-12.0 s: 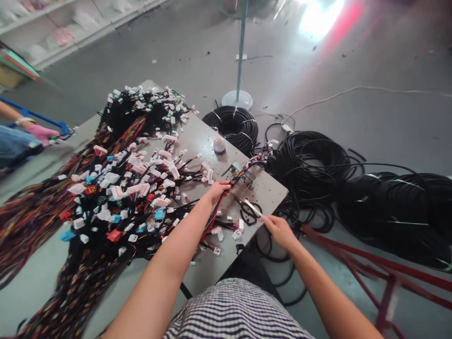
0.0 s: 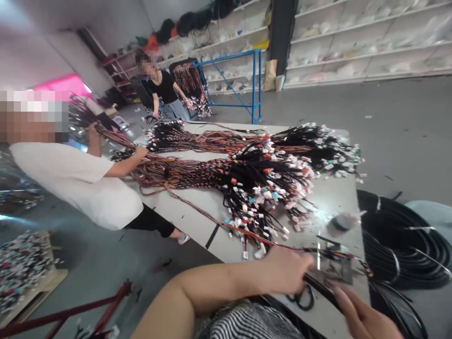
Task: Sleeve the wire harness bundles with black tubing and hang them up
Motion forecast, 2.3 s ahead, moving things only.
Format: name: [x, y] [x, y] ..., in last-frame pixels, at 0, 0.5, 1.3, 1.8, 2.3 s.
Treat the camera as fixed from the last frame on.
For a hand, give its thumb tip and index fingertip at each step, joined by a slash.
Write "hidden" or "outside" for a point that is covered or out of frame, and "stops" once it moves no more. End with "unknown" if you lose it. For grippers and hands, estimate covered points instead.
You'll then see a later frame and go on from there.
black tubing length: [323, 290] [270, 254] [301, 254] [310, 252] [330, 260]
left hand: [302, 281]/[304, 268] [257, 245]/[260, 245] [276, 243]/[276, 242] [297, 245]/[298, 235] [324, 257]/[325, 257]

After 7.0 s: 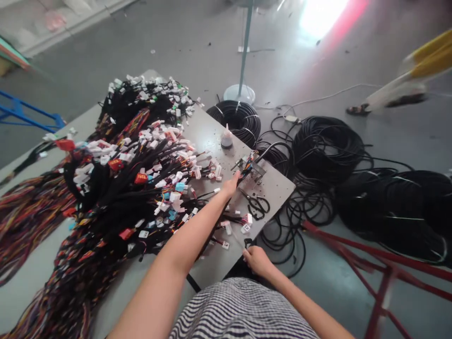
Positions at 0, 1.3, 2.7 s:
right hand: [245, 252]/[247, 263] [269, 125]/[271, 137] [251, 141]/[253, 154]

